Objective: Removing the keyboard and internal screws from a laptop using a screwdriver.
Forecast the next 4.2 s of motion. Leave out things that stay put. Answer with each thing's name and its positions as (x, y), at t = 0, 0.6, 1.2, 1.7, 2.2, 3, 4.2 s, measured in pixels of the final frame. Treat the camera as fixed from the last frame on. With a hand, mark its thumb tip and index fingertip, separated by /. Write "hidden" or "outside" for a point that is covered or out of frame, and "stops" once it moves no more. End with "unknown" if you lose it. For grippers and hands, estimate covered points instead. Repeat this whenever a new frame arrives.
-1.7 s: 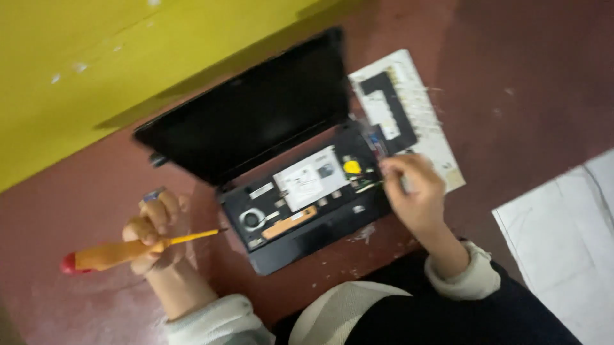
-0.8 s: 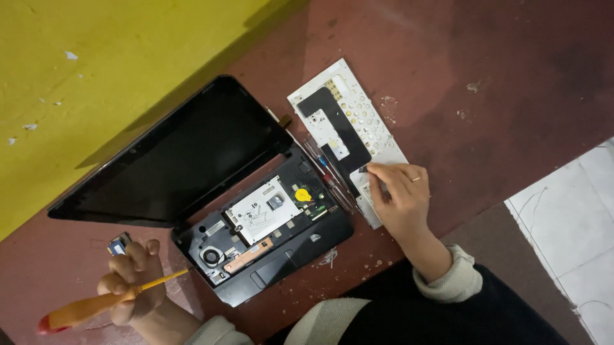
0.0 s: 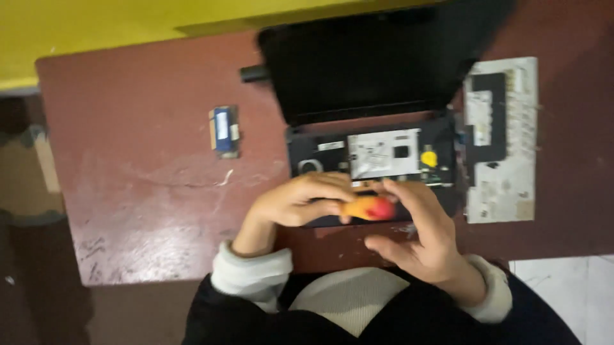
orange screwdriver with red cap: (361, 207) (352, 186) (328, 199) (326, 190) (331, 187) (328, 184) (335, 189)
left hand: (337, 210)/(363, 204) (297, 145)/(280, 139) (296, 144)/(280, 137) (325, 193)/(340, 176) (329, 200)/(345, 182) (333, 200)/(334, 190) (334, 199)/(336, 187)
right hand: (373, 238)/(391, 188) (353, 196)/(362, 180) (316, 209)/(332, 189) (337, 203)/(321, 201) (331, 198)/(322, 181) (334, 196)/(325, 183) (339, 200)/(331, 182)

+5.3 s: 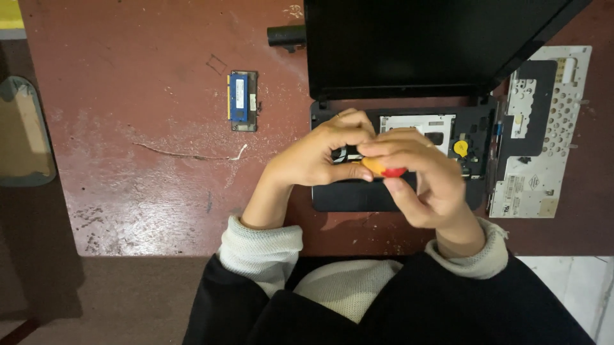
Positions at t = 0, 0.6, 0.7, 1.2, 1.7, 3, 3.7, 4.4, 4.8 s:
orange screwdriver with red cap: (378, 167) (370, 168) (368, 166) (376, 170) (339, 163) (299, 137) (295, 136) (358, 186) (351, 174)
left hand: (378, 183)/(375, 165) (376, 184)/(378, 166) (375, 183)/(378, 166) (371, 182)/(378, 167) (349, 182)/(356, 165) (313, 156)/(320, 145) (308, 154)/(315, 141) (349, 193)/(361, 192) (316, 116)/(315, 113)
right hand: (377, 178)/(377, 161) (374, 187)/(370, 177) (372, 183)/(371, 173) (433, 186)/(432, 131) (363, 166)/(351, 143) (537, 176)/(537, 167) (540, 177)/(551, 165) (346, 208)/(366, 164) (359, 183)/(378, 164)

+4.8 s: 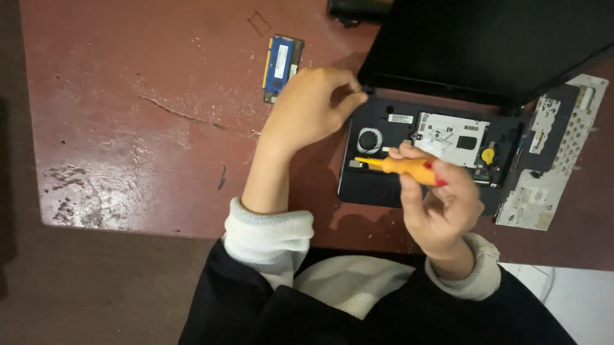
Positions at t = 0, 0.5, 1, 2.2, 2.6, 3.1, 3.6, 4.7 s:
orange screwdriver with red cap: (405, 168) (394, 170) (363, 173) (368, 176) (365, 184) (371, 183) (372, 183) (385, 173)
left hand: (363, 102)/(361, 100) (353, 107)/(346, 107) (360, 109)/(356, 106) (368, 193)/(372, 179) (361, 193)/(380, 179) (366, 187)/(369, 188) (374, 194)/(367, 193) (383, 194)/(386, 171)
right hand: (407, 178)/(443, 160) (391, 181)/(414, 168) (352, 187)/(356, 182) (355, 202)/(358, 190) (353, 211)/(353, 196) (379, 205)/(360, 194) (371, 210)/(358, 203) (380, 186)/(383, 168)

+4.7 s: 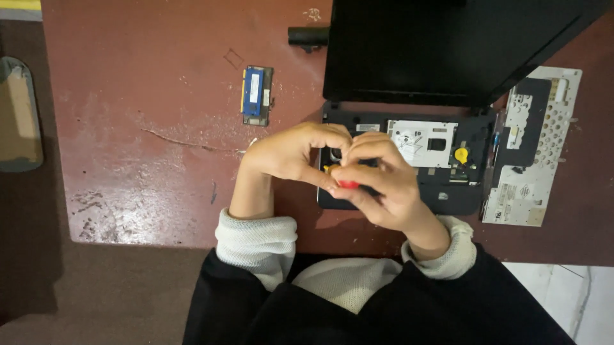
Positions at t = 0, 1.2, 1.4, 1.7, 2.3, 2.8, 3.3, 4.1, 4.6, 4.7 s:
orange screwdriver with red cap: (341, 177) (325, 160) (297, 168) (265, 167) (265, 152) (264, 143) (358, 191) (353, 200) (349, 206) (349, 208)
screwdriver with clear and blue handle: (496, 141) (496, 141) (496, 141) (496, 141) (496, 141) (496, 141) (496, 141) (496, 141) (524, 155) (530, 158)
left hand: (342, 197)/(343, 176) (329, 193)/(332, 182) (310, 199)/(313, 187) (289, 200)/(297, 187) (294, 176)/(303, 171) (291, 163)/(296, 159) (381, 208)/(379, 198) (389, 217)/(368, 195) (384, 216)/(359, 200) (381, 217)/(356, 201)
right hand: (336, 190)/(336, 174) (333, 170)/(338, 167) (327, 168)/(334, 170) (334, 168)/(333, 169) (540, 182)/(537, 181) (527, 180)/(526, 177) (502, 192)/(500, 184) (500, 188)/(500, 180) (492, 137)/(501, 116) (491, 134)/(501, 114)

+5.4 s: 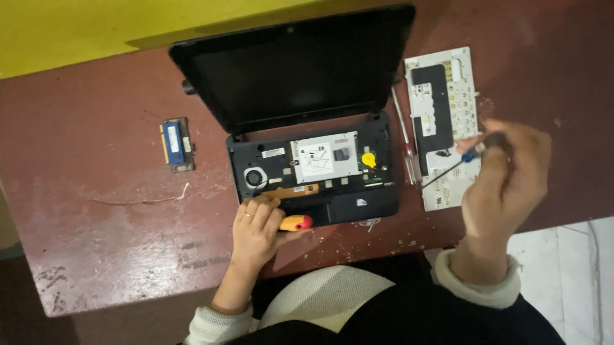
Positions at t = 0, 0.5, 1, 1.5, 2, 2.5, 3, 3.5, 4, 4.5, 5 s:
orange screwdriver with red cap: (287, 223) (274, 216) (281, 217) (241, 200) (404, 164) (389, 146) stops
screwdriver with clear and blue handle: (469, 155) (452, 212) (479, 211) (543, 196) (420, 201) (445, 187) (480, 146) (458, 154) (458, 149) (449, 154) (455, 148)
left hand: (310, 231)/(278, 218) (302, 222)/(269, 212) (310, 226)/(277, 210) (249, 206)/(257, 209) (404, 179)/(395, 167) (311, 201)/(300, 181) (389, 204)/(367, 135) (357, 129)/(350, 113) (354, 128)/(350, 110) (345, 122)/(347, 110) (345, 121)/(347, 112)
right hand: (496, 145)/(480, 126) (463, 226)/(464, 214) (465, 215)/(462, 204) (531, 194)/(531, 189) (406, 199)/(408, 188) (430, 181)/(438, 175) (470, 136)/(485, 135) (445, 146)/(456, 149) (443, 146)/(448, 142) (437, 159)/(445, 152) (441, 152)/(448, 145)

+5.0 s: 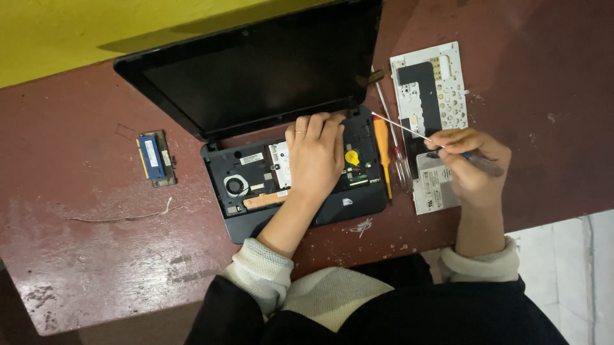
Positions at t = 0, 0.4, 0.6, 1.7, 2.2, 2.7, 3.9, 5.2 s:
screwdriver with clear and blue handle: (453, 150) (450, 169) (449, 179) (465, 185) (468, 192) (457, 228) (398, 287) (424, 185)
left hand: (338, 127)/(339, 117) (336, 123)/(337, 121) (335, 123)/(335, 123) (372, 154)/(381, 151) (371, 155)/(381, 156) (368, 153)/(382, 154) (295, 233)/(283, 203) (280, 238)/(277, 222)
right hand: (439, 154)/(446, 148) (436, 172)/(443, 170) (432, 178)/(439, 181) (448, 183)/(454, 185) (413, 173)/(416, 177) (409, 195)/(414, 206) (357, 243)/(360, 250) (401, 218)/(405, 193)

